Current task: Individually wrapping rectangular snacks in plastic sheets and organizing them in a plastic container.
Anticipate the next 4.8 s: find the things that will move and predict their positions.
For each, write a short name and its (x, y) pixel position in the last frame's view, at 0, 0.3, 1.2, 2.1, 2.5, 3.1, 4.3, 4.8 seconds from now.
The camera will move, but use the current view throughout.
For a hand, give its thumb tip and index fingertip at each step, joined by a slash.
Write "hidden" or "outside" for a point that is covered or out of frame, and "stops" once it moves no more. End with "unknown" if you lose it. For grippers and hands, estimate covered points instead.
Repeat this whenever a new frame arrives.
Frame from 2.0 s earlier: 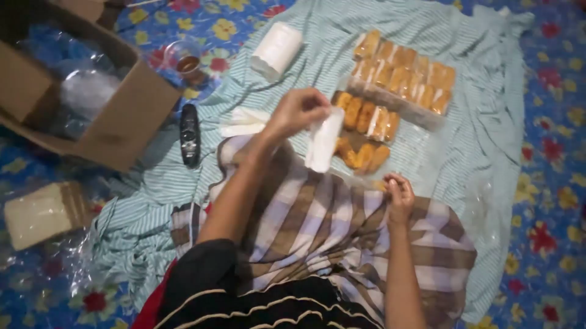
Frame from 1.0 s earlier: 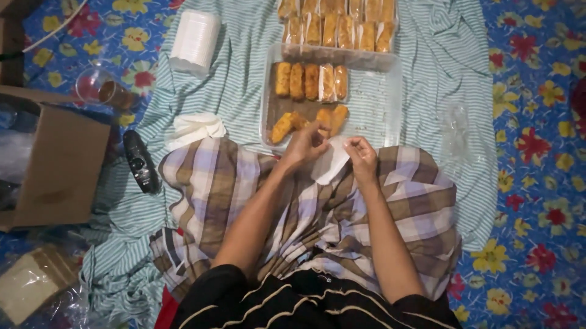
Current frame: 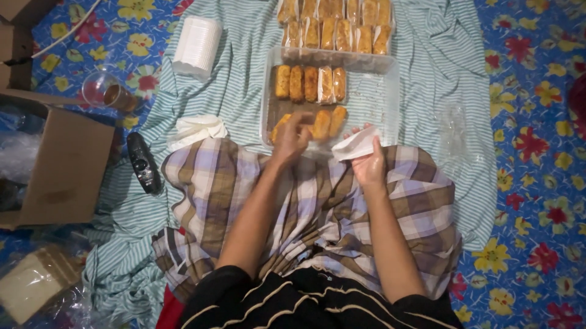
white paper snack liner: (355, 144) (361, 142) (319, 118) (278, 99) (278, 98) (278, 95) (285, 95) (289, 99)
golden breaded rectangular snack: (321, 124) (321, 124) (321, 124) (321, 124) (321, 124) (321, 124) (322, 127) (333, 107)
left hand: (307, 131)/(314, 118) (299, 115)/(296, 115) (311, 123)/(308, 117) (267, 98)/(270, 95) (265, 98)/(268, 95) (265, 95)/(269, 91) (273, 96)/(277, 93) (277, 97)/(280, 96)
right hand: (379, 134)/(365, 125) (390, 132)/(369, 125) (338, 118)/(326, 110) (329, 135)/(334, 130) (348, 117)/(350, 110) (346, 118)/(353, 112) (326, 123)/(323, 112) (345, 95)/(351, 85)

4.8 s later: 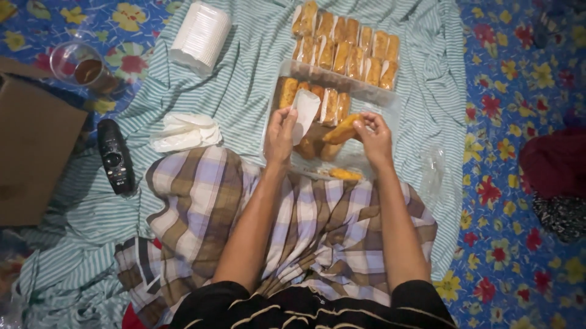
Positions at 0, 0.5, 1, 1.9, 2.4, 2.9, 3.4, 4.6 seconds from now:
white paper snack liner: (305, 114) (324, 127) (325, 141) (326, 145) (330, 148) (331, 153) (337, 166) (325, 140)
golden breaded rectangular snack: (342, 130) (330, 137) (329, 141) (329, 145) (331, 148) (331, 153) (337, 165) (324, 140)
left hand: (295, 111)/(294, 109) (312, 122)/(314, 122) (323, 131)/(329, 138) (322, 139)/(325, 134) (323, 141)/(326, 135) (327, 149)/(330, 145) (334, 156)/(339, 154) (322, 159)/(318, 134)
right hand: (357, 121)/(363, 112) (346, 126)/(351, 112) (342, 127)/(352, 119) (340, 135)/(346, 130) (357, 139)/(352, 135) (347, 148)/(344, 145) (340, 170)/(345, 146) (373, 154)/(375, 147)

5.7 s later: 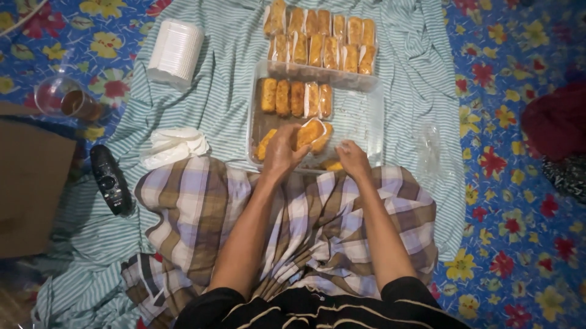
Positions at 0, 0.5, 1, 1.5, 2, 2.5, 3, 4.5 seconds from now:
white paper snack liner: (309, 133) (307, 131) (303, 130) (286, 117) (290, 122) (300, 99) (300, 100) (295, 94)
golden breaded rectangular snack: (309, 133) (307, 131) (303, 130) (286, 117) (291, 122) (301, 99) (301, 99) (296, 94)
clear plastic wrapper: hidden (347, 140) (350, 142) (365, 149) (357, 148) (357, 148) (350, 148) (337, 152)
left hand: (308, 151)/(300, 128) (307, 149)/(299, 126) (304, 148)/(296, 125) (293, 135)/(280, 115) (296, 138)/(291, 119) (304, 108)/(299, 90) (308, 111)/(301, 87) (322, 153)/(319, 148)
right hand: (337, 148)/(341, 143) (336, 148)/(340, 137) (343, 142)/(345, 137) (365, 144)/(372, 137) (360, 141)/(367, 136) (360, 141)/(365, 136) (354, 141)/(360, 135) (343, 147)/(349, 136)

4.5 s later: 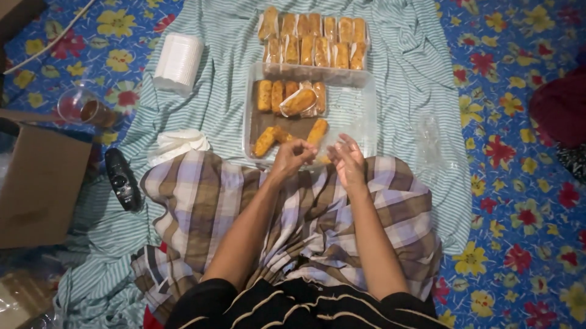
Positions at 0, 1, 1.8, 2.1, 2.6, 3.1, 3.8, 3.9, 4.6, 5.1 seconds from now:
clear plastic wrapper: (331, 151) (338, 147) (337, 147) (338, 146) (339, 147) (339, 147) (343, 145) stops
left hand: (317, 153)/(315, 148) (316, 151)/(313, 148) (324, 155)/(321, 142) (322, 152)/(322, 147) (325, 154)/(321, 145) (321, 148)/(321, 138) (296, 115)/(288, 88) (293, 116)/(287, 87) (293, 104)/(295, 91) (298, 122)/(295, 110)
right hand: (337, 146)/(344, 135) (362, 140)/(352, 127) (342, 142)/(340, 129) (352, 136)/(340, 125) (339, 139)/(334, 128) (345, 138)/(341, 130) (351, 135)/(345, 126) (350, 135)/(345, 127) (350, 135)/(344, 126) (354, 132)/(348, 123)

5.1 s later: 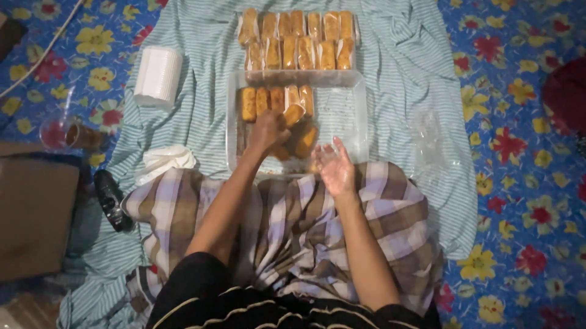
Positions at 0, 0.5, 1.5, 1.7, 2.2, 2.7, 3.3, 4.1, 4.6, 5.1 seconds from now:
white paper snack liner: (292, 115) (303, 178) (317, 171) (320, 168) (331, 162) (327, 158) (319, 159) (322, 158) (320, 155) (324, 151)
golden breaded rectangular snack: (292, 115) (302, 178) (317, 171) (320, 169) (332, 163) (329, 160) (321, 161) (325, 160) (322, 156) (327, 153)
clear plastic wrapper: (335, 157) (340, 156) (350, 152) (349, 152) (349, 153) (338, 148) (319, 151) (320, 146) (311, 150) (315, 152)
left hand: (287, 135)/(283, 122) (292, 202)/(289, 179) (309, 185)/(307, 166) (313, 183)/(312, 164) (312, 192)/(304, 166) (299, 188)/(296, 177) (293, 191)/(283, 180) (290, 193)/(281, 188) (288, 187)/(272, 175) (291, 189)/(272, 176)
right hand: (343, 145)/(337, 137) (349, 145)/(341, 136) (338, 152)/(333, 139) (332, 155)/(331, 139) (335, 151)/(338, 132) (316, 160)/(320, 135) (292, 177)/(294, 154) (312, 150)/(310, 131) (295, 163)/(301, 146) (305, 154)/(307, 140)

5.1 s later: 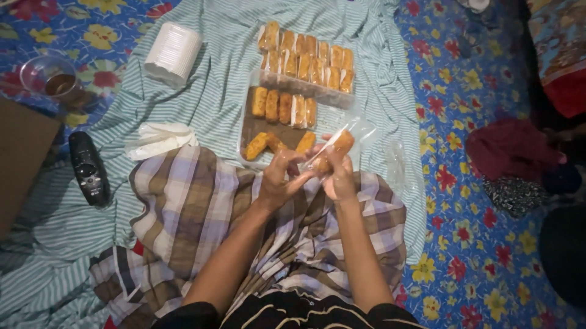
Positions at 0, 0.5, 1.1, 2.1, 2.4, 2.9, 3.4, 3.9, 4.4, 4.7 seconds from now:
left hand: (315, 173)/(304, 157) (317, 173)/(311, 165) (315, 171)/(309, 158) (311, 165)/(316, 163) (314, 161)/(317, 162) (310, 161)/(310, 160) (313, 167)/(312, 161) (313, 168)/(305, 158) (311, 168)/(301, 154) (309, 166)/(300, 153)
right hand: (330, 146)/(326, 137) (347, 139)/(336, 130) (340, 142)/(338, 129) (348, 141)/(338, 135) (346, 141)/(336, 135) (345, 141)/(336, 137) (350, 140)/(339, 134) (329, 144)/(328, 134) (316, 151)/(321, 142) (310, 155)/(318, 148)

